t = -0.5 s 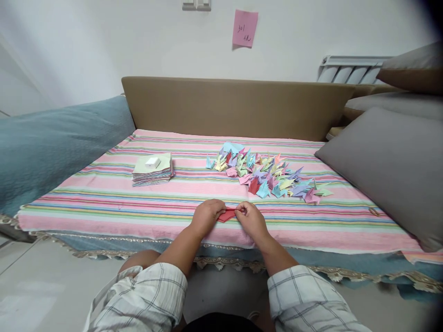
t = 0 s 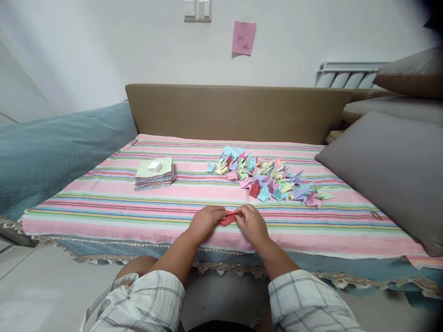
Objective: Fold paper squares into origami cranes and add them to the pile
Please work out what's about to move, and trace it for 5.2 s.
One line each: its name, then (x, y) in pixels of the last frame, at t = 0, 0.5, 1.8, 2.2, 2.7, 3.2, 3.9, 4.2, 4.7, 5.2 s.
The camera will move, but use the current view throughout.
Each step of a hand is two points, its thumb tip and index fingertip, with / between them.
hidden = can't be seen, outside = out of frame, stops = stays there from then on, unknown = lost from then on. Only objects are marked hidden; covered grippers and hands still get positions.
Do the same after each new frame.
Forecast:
left hand: (224, 218)/(229, 215) (223, 221)/(228, 215) (213, 215)/(214, 215) (210, 216)/(213, 216) (211, 216)/(214, 218) (207, 220)/(212, 220) (237, 244)/(235, 216) (235, 243)/(235, 217) stops
right hand: (238, 215)/(235, 213) (239, 215)/(234, 214) (240, 215)/(236, 214) (240, 216)/(237, 215) (241, 217)/(236, 216) (241, 216)/(236, 215) (241, 215)/(237, 214) (245, 212)/(243, 217) (238, 209)/(245, 221) (238, 210)/(244, 221)

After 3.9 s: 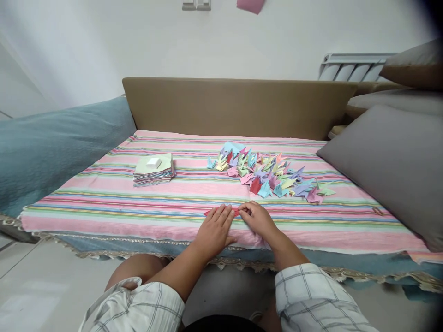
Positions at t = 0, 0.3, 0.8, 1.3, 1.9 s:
right hand: (242, 212)/(237, 210) (245, 209)/(243, 213) (238, 205)/(245, 217) stops

